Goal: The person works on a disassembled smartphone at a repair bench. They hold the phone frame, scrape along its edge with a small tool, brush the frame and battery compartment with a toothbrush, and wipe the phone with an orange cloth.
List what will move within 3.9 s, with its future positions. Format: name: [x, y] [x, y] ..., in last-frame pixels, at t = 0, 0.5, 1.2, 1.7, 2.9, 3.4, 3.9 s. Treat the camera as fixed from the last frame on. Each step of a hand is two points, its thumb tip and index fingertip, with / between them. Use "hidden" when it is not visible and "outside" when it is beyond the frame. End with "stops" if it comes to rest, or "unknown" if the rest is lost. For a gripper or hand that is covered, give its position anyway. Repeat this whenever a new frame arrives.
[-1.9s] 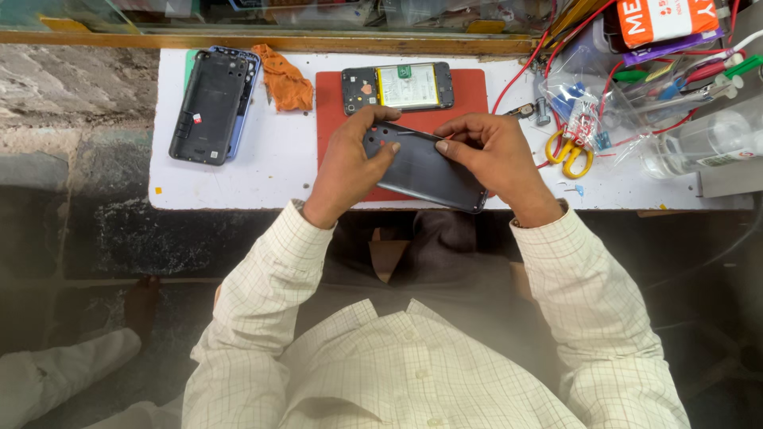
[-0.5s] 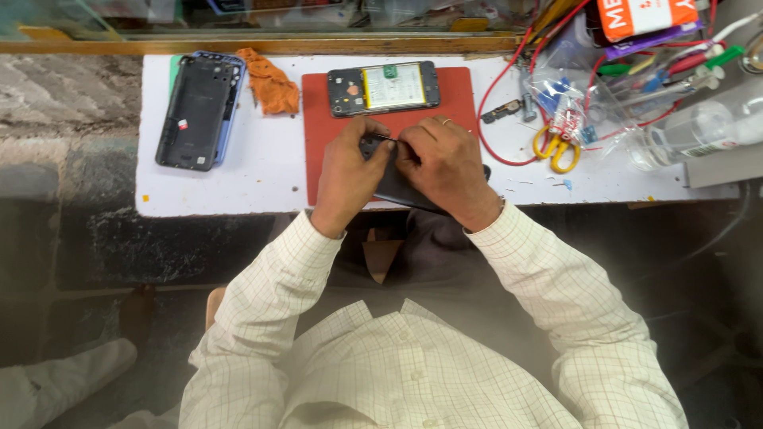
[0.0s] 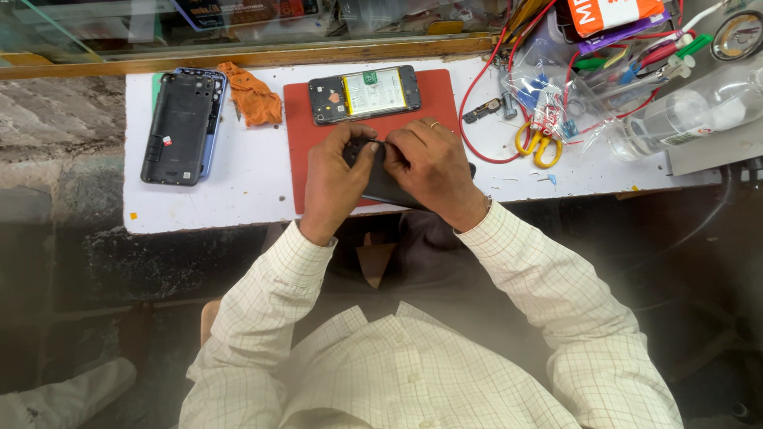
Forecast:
dark phone back cover with grey inside: [399, 176] [398, 179] [391, 184] [385, 181] [355, 169] stops
left hand: [374, 145]/[370, 135] [374, 145]/[371, 138] [372, 153]/[365, 140] [364, 151]/[356, 146] [328, 141]/[318, 141] stops
right hand: [393, 145]/[396, 145] [392, 148]/[397, 146] [386, 157]/[390, 151] [406, 163]/[415, 143] [740, 161]/[748, 146] [734, 164]/[741, 160] [747, 155]/[749, 156]

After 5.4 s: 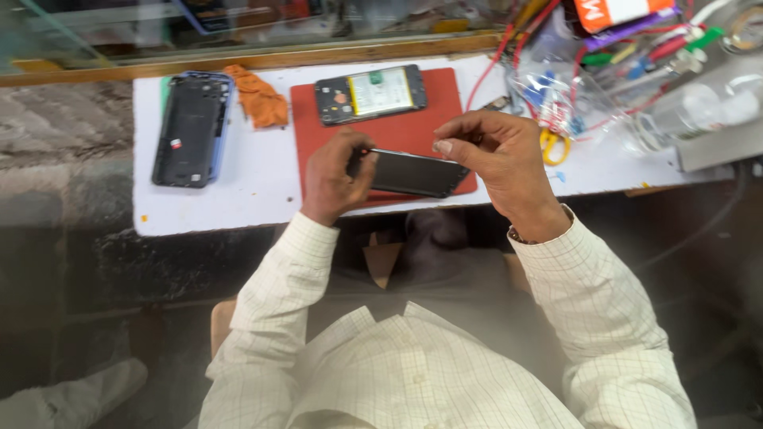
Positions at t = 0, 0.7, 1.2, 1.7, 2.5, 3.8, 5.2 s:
right hand: [444, 146]/[441, 133] [401, 156]/[383, 144] [399, 158]/[363, 77] [400, 152]/[348, 81] [394, 148]/[353, 111] [399, 161]/[401, 139] [401, 143]/[395, 131]

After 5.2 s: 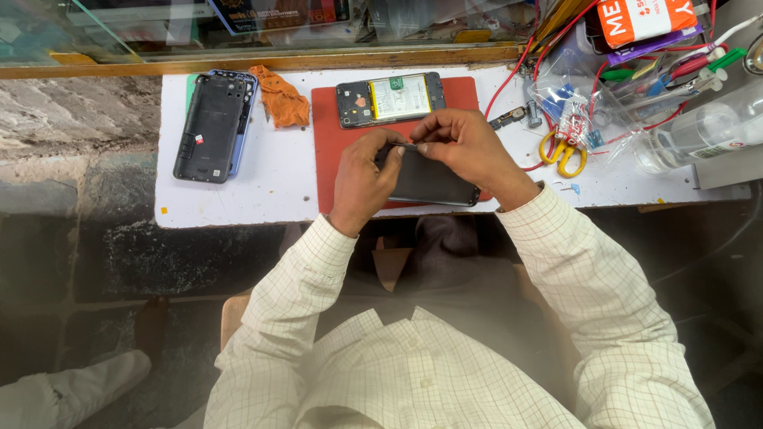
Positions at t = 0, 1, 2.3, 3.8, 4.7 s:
dark phone back cover with grey inside: [426, 176] [419, 179] [400, 174] [403, 128] [392, 107]
phone body with exposed battery: [391, 99] [391, 99] [391, 99] [503, 121] [399, 153]
left hand: [401, 147]/[400, 142] [400, 167]/[396, 154] [362, 157]/[347, 138] [396, 163]/[387, 93] [370, 150]/[369, 138]
right hand: [419, 149]/[414, 136] [424, 166]/[414, 156] [431, 136]/[430, 106] [507, 167]/[548, 93] [443, 167]/[465, 128]

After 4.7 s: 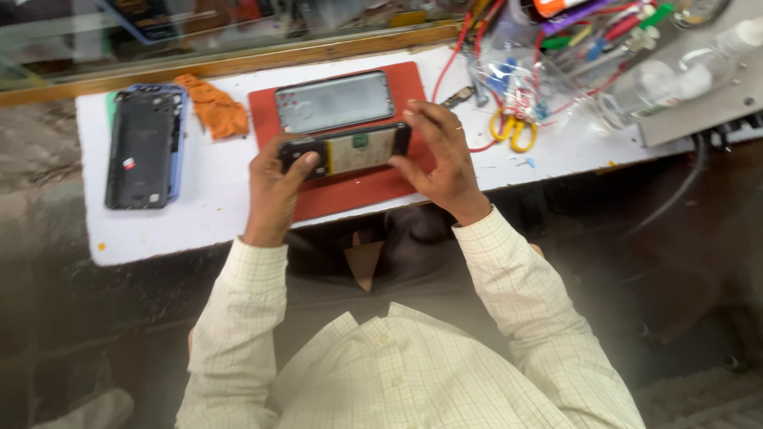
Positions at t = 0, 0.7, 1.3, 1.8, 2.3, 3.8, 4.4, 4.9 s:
clear plastic bag: [521, 86] [526, 78] [575, 53] [535, 97] [619, 105] [613, 87] [560, 83] [536, 61]
right hand: [396, 159]/[410, 116] [529, 110]/[536, 98] [591, 64]/[595, 60] [483, 115]/[478, 102] [541, 56]/[558, 47] [545, 69]/[546, 46] [471, 110]/[467, 91] [552, 47]/[552, 34]

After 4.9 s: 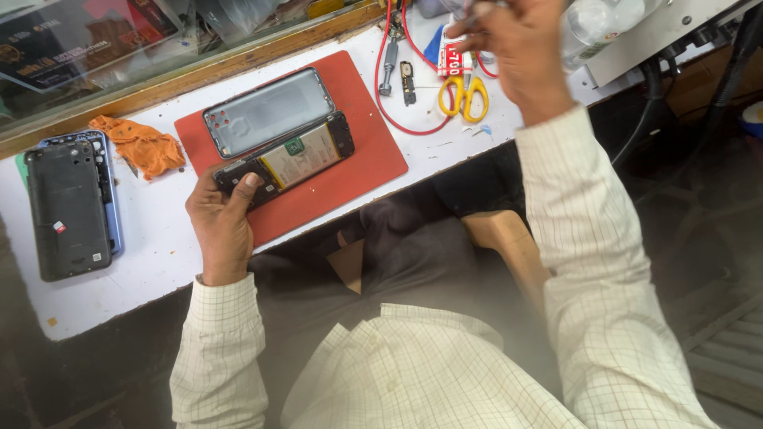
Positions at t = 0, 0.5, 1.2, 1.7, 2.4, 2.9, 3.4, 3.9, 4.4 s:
phone body with exposed battery: [285, 160] [296, 159] [299, 161] [299, 164] [302, 160] [299, 165] [302, 159] [295, 165] [300, 159]
clear plastic bag: [467, 24] [446, 49] stops
small thin scraping blade: hidden [341, 129] [292, 134] [274, 152] [337, 114] [271, 146] [338, 114] [280, 141] [349, 109]
left hand: [254, 176]/[246, 165] [261, 172]/[262, 160] [270, 173]/[269, 158] [270, 176]/[271, 161] [268, 177]/[269, 162] [269, 176]/[269, 163] [267, 177]/[267, 163] stops
right hand: [478, 6]/outside [346, 142]/[340, 131] [299, 131]/[292, 125] [290, 147]/[272, 144] [354, 117]/[336, 110] [290, 145]/[272, 142] [355, 109]/[336, 105] [304, 141]/[284, 138] [365, 109]/[350, 102]

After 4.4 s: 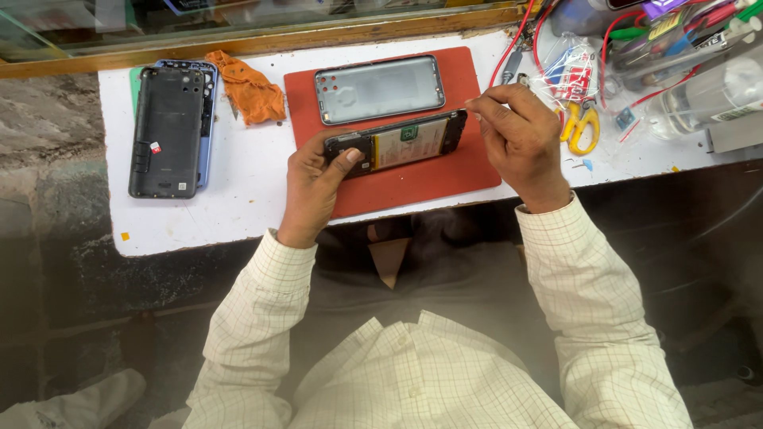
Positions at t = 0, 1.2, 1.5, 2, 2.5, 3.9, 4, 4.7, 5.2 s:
phone body with exposed battery: [396, 143] [387, 91] [390, 107] [413, 110] [428, 118] [434, 116] [431, 115] [414, 122] [422, 119]
small thin scraping blade: [467, 107] [419, 65] [414, 88] [474, 75] [470, 79] [457, 99] [456, 97] [411, 123] [450, 103]
left hand: [355, 152]/[358, 138] [370, 143]/[356, 132] [388, 117]/[380, 71] [428, 114]/[419, 70] [446, 122]/[439, 82] [450, 124]/[445, 83] [448, 123]/[445, 84] [434, 125]/[440, 94] [442, 124]/[446, 89]
right hand: [482, 111]/[473, 100] [429, 76]/[434, 64] [416, 92]/[420, 77] [475, 85]/[480, 72] [475, 92]/[483, 71] [466, 109]/[467, 92] [466, 106]/[464, 93] [423, 117]/[420, 110] [459, 98]/[457, 91]

